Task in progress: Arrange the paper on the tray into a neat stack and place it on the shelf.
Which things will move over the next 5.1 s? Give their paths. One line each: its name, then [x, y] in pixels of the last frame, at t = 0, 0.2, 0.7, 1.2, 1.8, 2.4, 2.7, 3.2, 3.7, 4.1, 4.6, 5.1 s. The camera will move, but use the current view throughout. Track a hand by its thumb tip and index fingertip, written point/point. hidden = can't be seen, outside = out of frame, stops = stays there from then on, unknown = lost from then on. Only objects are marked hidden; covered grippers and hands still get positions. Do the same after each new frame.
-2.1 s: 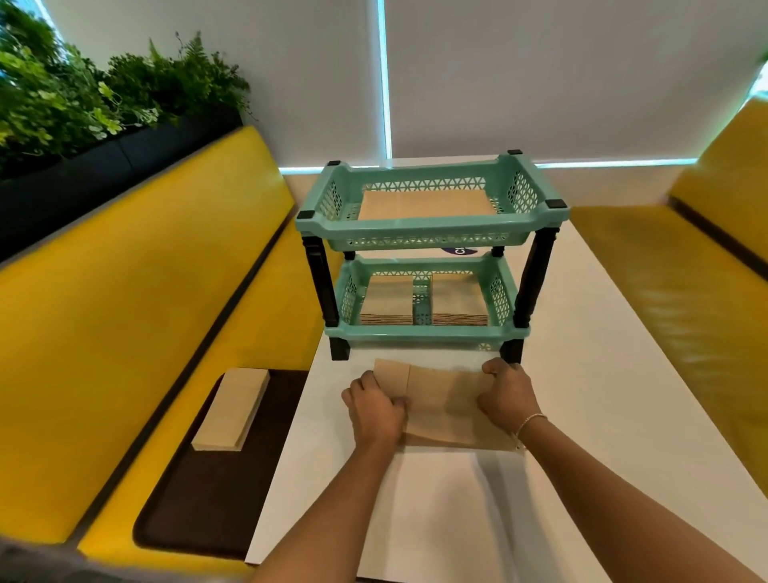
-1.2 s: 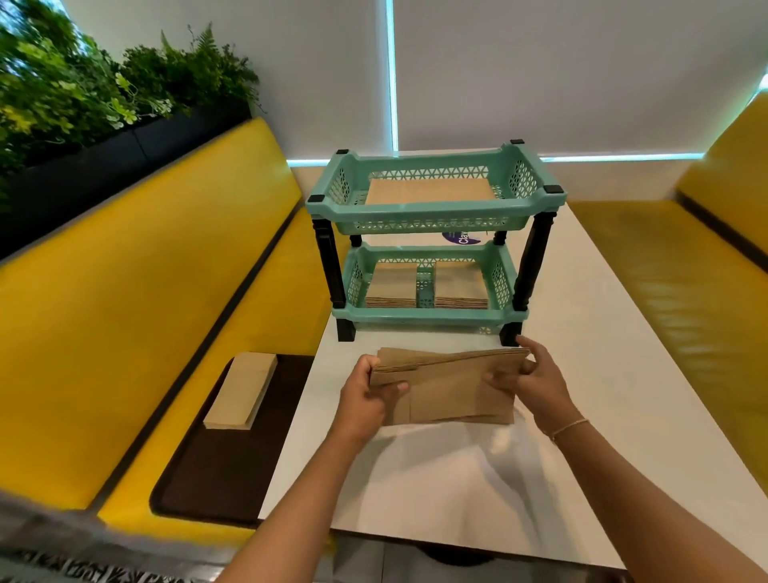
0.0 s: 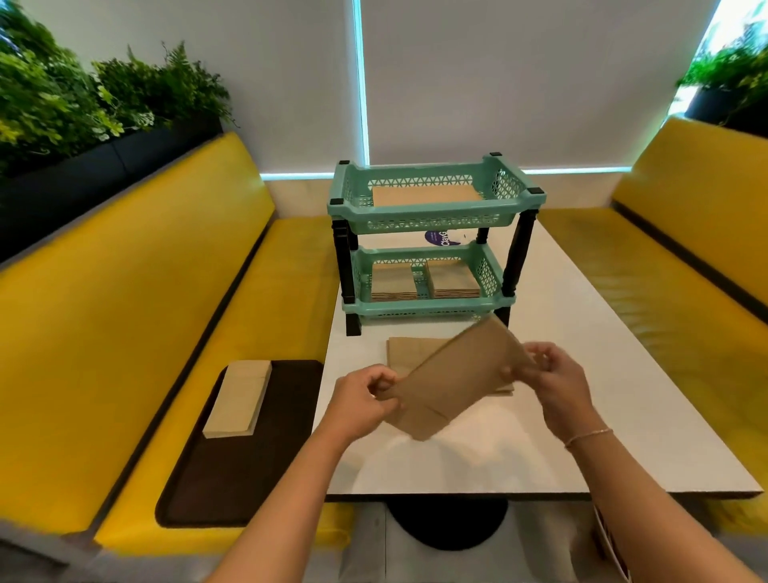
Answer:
stack of brown paper bags: [456, 377] [453, 383] [466, 368] [437, 374] [436, 399] [439, 394] [447, 392] [491, 141] [465, 45] [443, 80] [427, 162] [428, 189]
left hand: [405, 402]/[405, 386] [425, 400]/[427, 379] [437, 405]/[435, 382] [418, 381]/[406, 356] [404, 407]/[389, 388] [394, 404]/[389, 382] [406, 408]/[397, 395] [378, 174]/[358, 172] [432, 71]/[442, 74] [402, 70]/[409, 72] [393, 158]/[376, 163] [390, 187]/[375, 183]
right hand: [500, 377]/[515, 354] [471, 357]/[484, 327] [464, 409]/[468, 386] [490, 412]/[486, 384] [482, 402]/[481, 370] [501, 404]/[495, 377] [502, 409]/[493, 387] [519, 146]/[531, 120] [436, 116]/[424, 102] [487, 73]/[493, 86] [471, 155]/[478, 160] [473, 188]/[477, 194]

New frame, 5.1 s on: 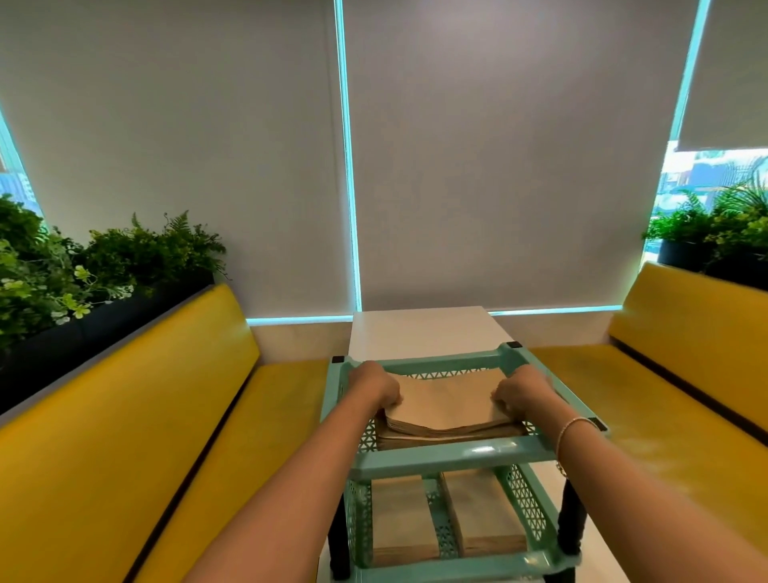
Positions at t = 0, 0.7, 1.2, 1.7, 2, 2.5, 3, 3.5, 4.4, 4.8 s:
left hand: [397, 398]/[376, 388] [392, 401]/[367, 395] [402, 440]/[387, 420] [407, 434]/[389, 415] [419, 427]/[389, 414] [463, 405]/[446, 403] outside outside outside outside
right hand: [497, 392]/[503, 398] [488, 397]/[499, 404] [490, 399]/[499, 404] [490, 399]/[497, 402] [489, 400]/[498, 405] [477, 445]/[470, 429] outside outside outside outside

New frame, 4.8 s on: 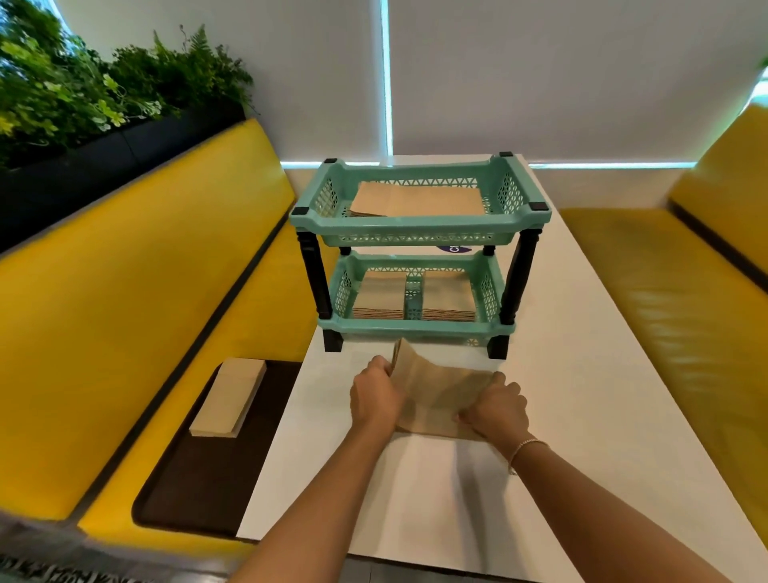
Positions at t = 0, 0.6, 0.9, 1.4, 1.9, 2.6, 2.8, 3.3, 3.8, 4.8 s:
stack of brown paper bags: [439, 394] [430, 465] [434, 457] [432, 449] [431, 470] [439, 471] [441, 456] [440, 446] [433, 397] [423, 183]
left hand: [387, 377]/[389, 370] [388, 444]/[366, 398] [394, 438]/[377, 408] [391, 439]/[377, 415] [366, 449]/[367, 435] [398, 475]/[379, 437] [402, 456]/[384, 422] [403, 450]/[381, 414] [381, 405]/[368, 380] [384, 179]/[360, 186]
right hand: [455, 412]/[493, 382] [481, 464]/[493, 432] [473, 464]/[487, 435] [471, 461]/[479, 433] [502, 464]/[482, 468] [482, 491]/[485, 459] [487, 469]/[493, 436] [487, 464]/[495, 427] [494, 412]/[489, 385] [484, 166]/[491, 165]

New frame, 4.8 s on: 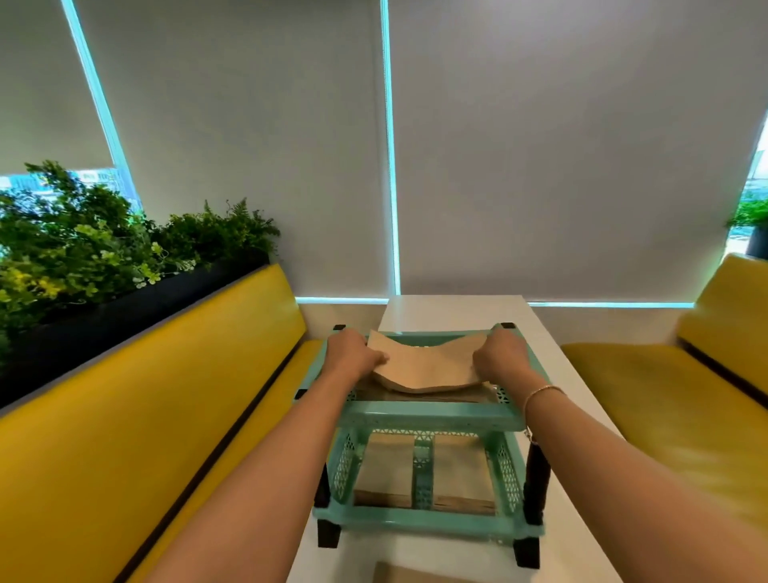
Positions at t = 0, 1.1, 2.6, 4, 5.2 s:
stack of brown paper bags: [427, 364] [418, 372] [430, 397] stops
stack of brown paper bags: [422, 576] [422, 576] outside outside outside
left hand: [389, 355]/[366, 359] [376, 362]/[356, 365] outside/[392, 577] outside outside
right hand: [487, 346]/[494, 342] [471, 377]/[480, 379] outside outside/[478, 566] outside/[463, 555]

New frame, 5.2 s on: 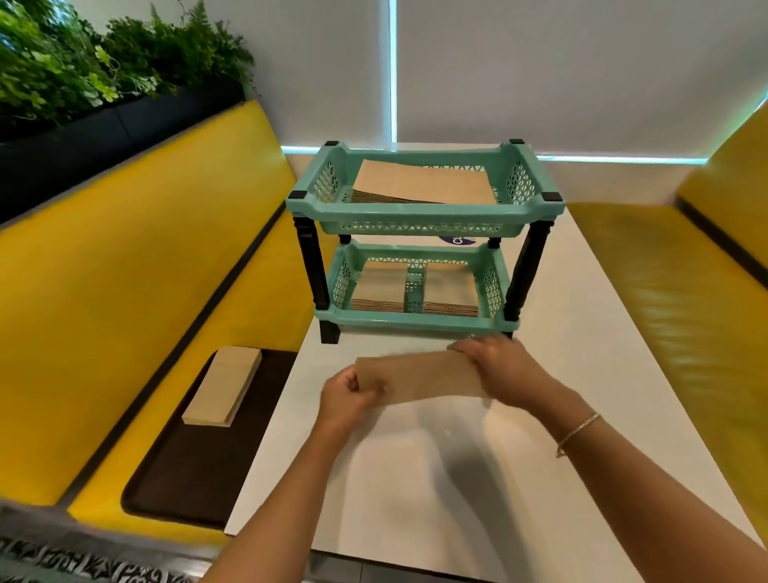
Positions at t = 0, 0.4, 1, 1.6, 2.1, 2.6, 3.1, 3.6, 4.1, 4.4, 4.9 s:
stack of brown paper bags: [424, 376] [426, 378] [409, 224] [481, 77] [437, 149] [427, 181] [423, 187] [421, 190] [430, 186] stops
left hand: [392, 391]/[383, 368] [402, 385]/[391, 362] [355, 225]/[316, 190] [399, 139]/[398, 135] [387, 135]/[375, 143] [382, 168]/[363, 176] [375, 174]/[353, 171] [373, 176]/[353, 174] [361, 142]/[354, 145] [255, 128]/[254, 127] [165, 318]/[164, 325]
right hand: [471, 361]/[448, 339] [468, 351]/[449, 329] [463, 245]/[460, 232] [458, 118]/[476, 106] [494, 145]/[516, 121] [487, 172]/[492, 177] [471, 191]/[480, 195] [469, 192]/[479, 197] [433, 143]/[444, 136] [315, 143]/[308, 135] [210, 325]/[219, 315]

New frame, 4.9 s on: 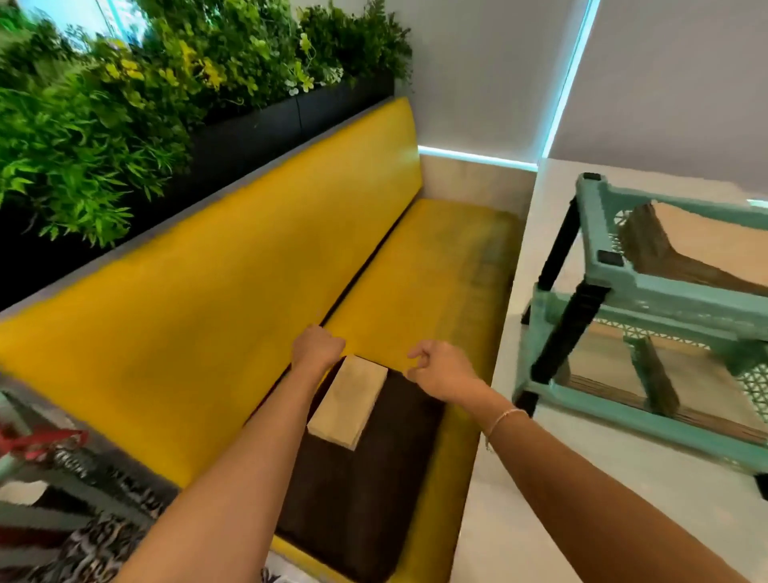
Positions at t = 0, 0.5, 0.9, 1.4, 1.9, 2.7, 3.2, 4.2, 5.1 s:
thick stack of brown paper bags: [348, 402] [348, 402] [354, 403] [361, 401] [362, 396] [532, 431] [676, 527] [683, 523] outside
left hand: [342, 340]/[339, 347] [325, 417]/[310, 420] [341, 428]/[309, 422] [342, 430]/[329, 425] [364, 413]/[365, 415] [501, 402]/[459, 397] [642, 520]/[597, 479] [656, 514]/[618, 454] [747, 563]/[727, 519]
right hand: [404, 370]/[406, 355] [362, 429]/[377, 424] [346, 451]/[355, 431] [350, 458]/[357, 435] [361, 419]/[362, 403] [598, 472]/[602, 445] outside/[759, 572] [761, 558]/outside outside

